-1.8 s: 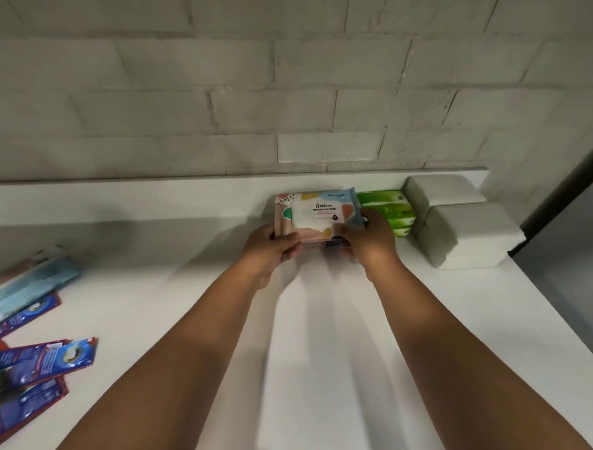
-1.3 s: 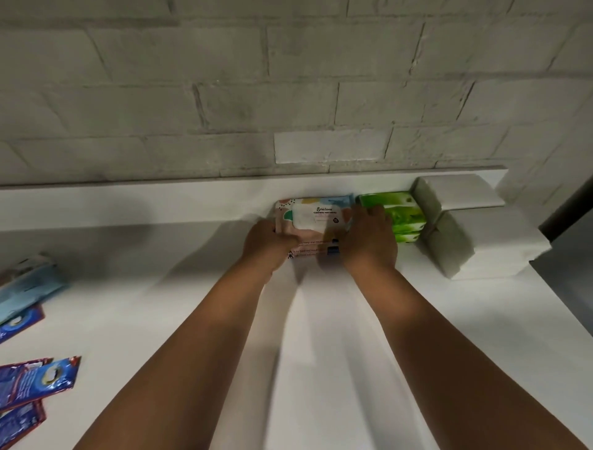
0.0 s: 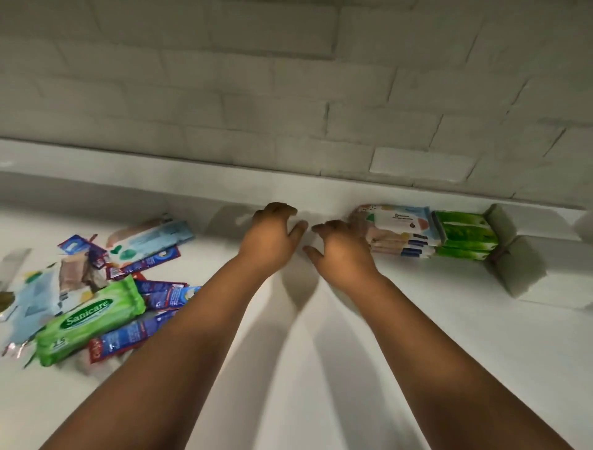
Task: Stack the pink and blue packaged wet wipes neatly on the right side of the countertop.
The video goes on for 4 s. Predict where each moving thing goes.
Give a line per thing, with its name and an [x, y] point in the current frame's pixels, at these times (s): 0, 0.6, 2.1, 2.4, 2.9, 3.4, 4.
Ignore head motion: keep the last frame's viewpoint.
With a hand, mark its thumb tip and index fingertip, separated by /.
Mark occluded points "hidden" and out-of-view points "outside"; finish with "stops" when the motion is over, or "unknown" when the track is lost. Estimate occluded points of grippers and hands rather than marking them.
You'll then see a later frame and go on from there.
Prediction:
pink and blue wet wipes pack: [148, 238] [160, 238] [193, 250] [255, 265] [357, 278] [389, 223] [386, 213]
left hand: [303, 221]/[294, 210] [129, 238]/[128, 221] [132, 207]/[159, 242] [182, 213]/[218, 253] [330, 276]/[332, 267] [378, 232]/[367, 220] [384, 217]/[365, 209]
right hand: [305, 247]/[315, 229] [150, 253]/[166, 237] [187, 213]/[186, 218] [263, 232]/[266, 235] [379, 266]/[381, 267] [409, 225]/[428, 212] [411, 211]/[426, 213]

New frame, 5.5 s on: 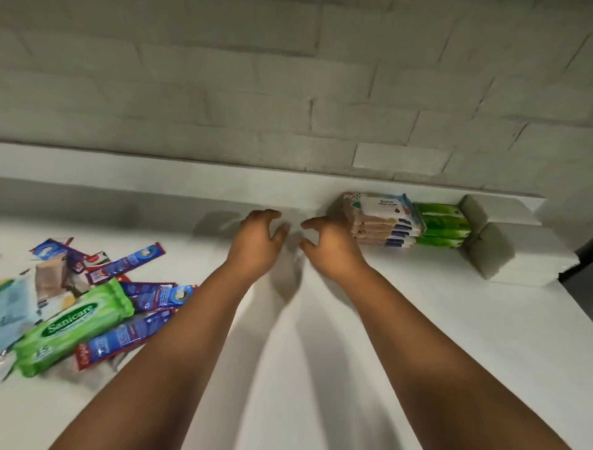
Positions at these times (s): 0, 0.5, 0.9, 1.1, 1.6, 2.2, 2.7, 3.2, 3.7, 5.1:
pink and blue wet wipes pack: [30, 297] [30, 297] [30, 297] [46, 289] [26, 272] [132, 283] [298, 268] [374, 244] [376, 202] [367, 201]
left hand: [286, 223]/[278, 213] [93, 265]/[94, 254] [13, 311]/[22, 295] [3, 314]/[21, 294] outside [75, 259]/[100, 263] [248, 233]/[267, 246] [359, 251]/[358, 246] [366, 203]/[358, 205] [358, 206]/[355, 185]
right hand: [297, 239]/[302, 227] [116, 284]/[130, 267] [39, 296]/[72, 295] [44, 295]/[59, 303] [0, 241]/outside [99, 235]/[123, 240] [319, 244]/[314, 244] [402, 234]/[404, 236] [392, 199]/[406, 208] [375, 208]/[381, 187]

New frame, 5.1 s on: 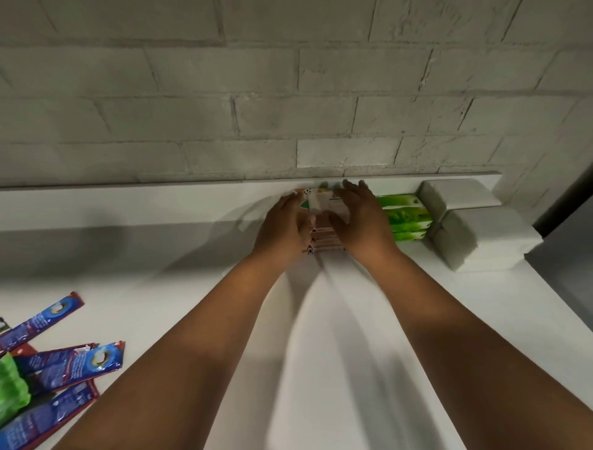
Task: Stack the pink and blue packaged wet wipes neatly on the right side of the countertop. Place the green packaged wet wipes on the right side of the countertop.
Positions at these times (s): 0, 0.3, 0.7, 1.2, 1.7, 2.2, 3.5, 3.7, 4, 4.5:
green Sanicare wipes pack: [9, 390] [9, 390] [9, 390] [7, 404] [63, 391] [210, 411] [244, 267] [246, 249] [250, 235] [249, 230]
left hand: [310, 215]/[304, 191] [249, 247]/[246, 232] [67, 350]/[78, 324] outside outside/[10, 369] outside/[200, 390] [233, 284]/[232, 268] [235, 263]/[235, 250] [238, 248]/[239, 235] [235, 243]/[235, 232]
right hand: [329, 214]/[334, 189] [284, 247]/[285, 236] [99, 358]/[111, 326] outside/[7, 393] [56, 401]/[60, 384] [222, 429]/[236, 408] [262, 284]/[259, 279] [264, 264]/[260, 259] [272, 254]/[262, 245] [267, 251]/[263, 243]

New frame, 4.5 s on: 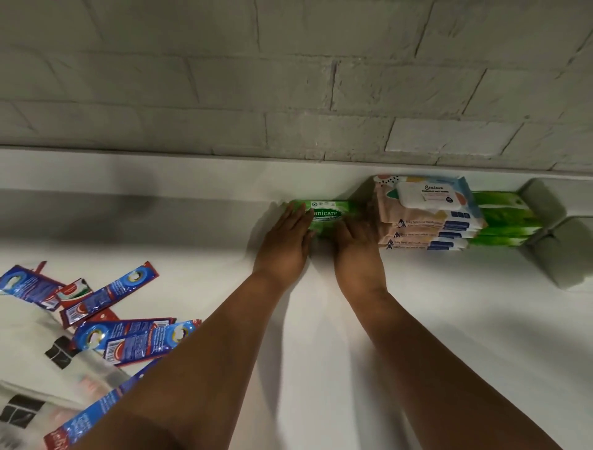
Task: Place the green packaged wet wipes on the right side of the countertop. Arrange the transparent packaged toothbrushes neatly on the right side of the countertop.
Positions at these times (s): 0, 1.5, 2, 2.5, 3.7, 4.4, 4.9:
toothbrush in clear packet: hidden [98, 402] outside outside [258, 379] [277, 290] [277, 254]
left hand: [311, 230]/[308, 217] outside outside outside outside/[217, 436] [272, 354]/[269, 311] [276, 298]/[276, 262]
right hand: [344, 242]/[338, 232] outside outside outside [224, 412]/[239, 364] [281, 279]/[289, 252] [306, 239]/[313, 216]

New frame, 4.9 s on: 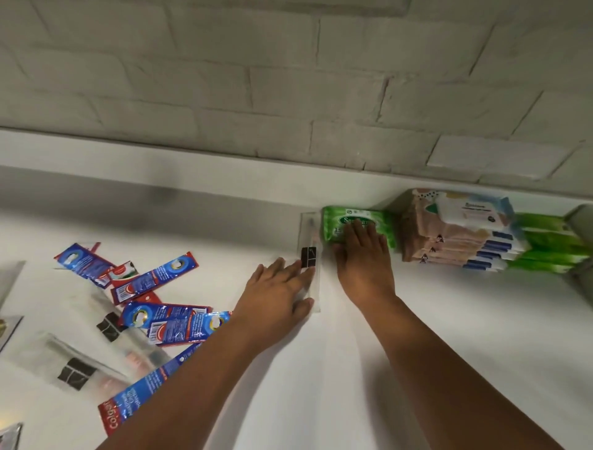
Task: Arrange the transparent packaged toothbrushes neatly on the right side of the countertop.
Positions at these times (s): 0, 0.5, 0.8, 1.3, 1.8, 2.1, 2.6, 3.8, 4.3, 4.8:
toothbrush in clear packet: [309, 257] [310, 246] stops
toothbrush in clear packet: [76, 373] [76, 373] [76, 373] [76, 373] [81, 368] [74, 379] [73, 431] outside outside [260, 406]
small silver sachet: [9, 438] [9, 438] [9, 438] [9, 438] [9, 438] outside outside outside stops
left hand: [309, 297]/[311, 264] [311, 282]/[313, 252] [308, 276]/[306, 242] [156, 335]/[166, 307] outside/[2, 392] outside outside outside/[193, 442] outside/[182, 446] [224, 400]/[239, 371]
right hand: [340, 245]/[348, 223] [340, 246]/[349, 224] [336, 250]/[344, 227] [195, 337]/[202, 301] [68, 420]/[65, 415] [62, 445]/[57, 413] outside outside outside [249, 423]/[240, 406]

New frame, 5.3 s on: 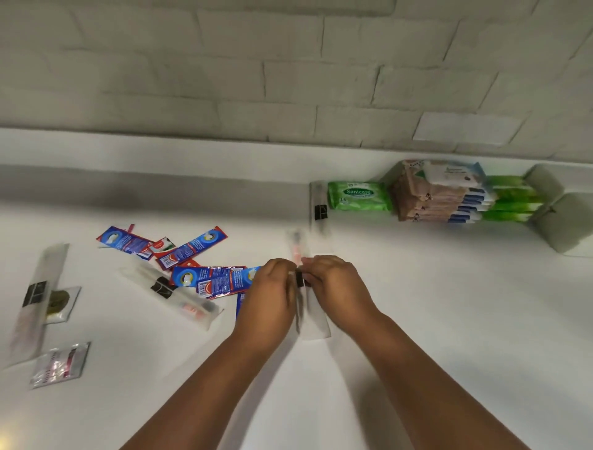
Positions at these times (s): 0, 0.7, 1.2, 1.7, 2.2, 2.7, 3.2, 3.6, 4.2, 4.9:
toothbrush in clear packet: [304, 279] [296, 232] [302, 208] stops
toothbrush in clear packet: [164, 288] [164, 288] [164, 288] [164, 288] [179, 291] [151, 325] [185, 419] [271, 441] [314, 409] [290, 315]
left hand: [290, 277]/[298, 273] [299, 238]/[296, 229] [305, 210]/[301, 211] [293, 212]/[287, 212] [175, 301]/[180, 295] [133, 355]/[149, 343] [161, 420]/[169, 415] outside/[253, 449] [286, 433]/[288, 411] [262, 298]/[258, 263]
right hand: [309, 275]/[298, 271] [320, 238]/[319, 225] [321, 234]/[322, 224] [325, 232]/[321, 223] [200, 308]/[208, 315] [178, 376]/[168, 373] outside [322, 445]/[317, 433] [306, 427]/[308, 424] [279, 321]/[282, 303]

